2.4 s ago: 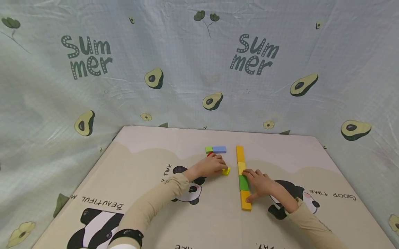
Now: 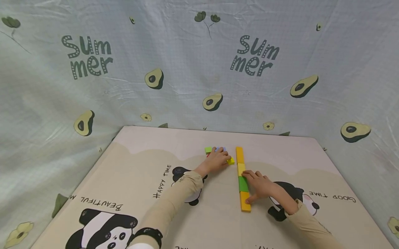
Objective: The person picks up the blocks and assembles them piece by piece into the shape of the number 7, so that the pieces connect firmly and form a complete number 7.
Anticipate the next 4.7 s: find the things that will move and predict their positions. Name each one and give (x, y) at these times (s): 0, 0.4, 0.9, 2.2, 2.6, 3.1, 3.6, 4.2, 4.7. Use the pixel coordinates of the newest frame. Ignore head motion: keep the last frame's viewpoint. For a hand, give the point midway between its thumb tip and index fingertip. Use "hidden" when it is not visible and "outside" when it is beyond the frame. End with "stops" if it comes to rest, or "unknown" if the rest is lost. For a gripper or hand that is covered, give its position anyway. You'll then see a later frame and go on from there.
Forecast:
small yellow square block: (231, 161) (231, 161) (232, 156) (231, 147) (233, 145) (237, 144) (238, 144) (238, 143) hidden
left hand: (226, 161) (224, 165) (226, 160) (228, 152) (230, 150) (233, 149) stops

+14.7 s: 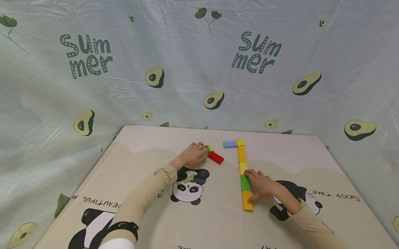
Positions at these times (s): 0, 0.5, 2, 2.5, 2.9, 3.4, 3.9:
left hand: (206, 154) (205, 155) (207, 153) (207, 153) (208, 152) (210, 151) (213, 151)

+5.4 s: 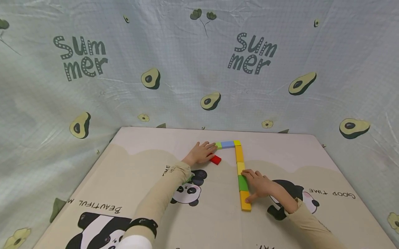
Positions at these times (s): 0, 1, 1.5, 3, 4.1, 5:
red rectangular block: (215, 159) (215, 159) (215, 159) (215, 158) (211, 156) (209, 150)

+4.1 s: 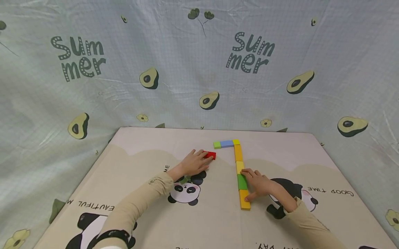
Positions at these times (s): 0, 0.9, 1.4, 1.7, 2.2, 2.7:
red rectangular block: (209, 156) (208, 150) (208, 148) stops
left hand: (208, 163) (208, 156) (208, 154) stops

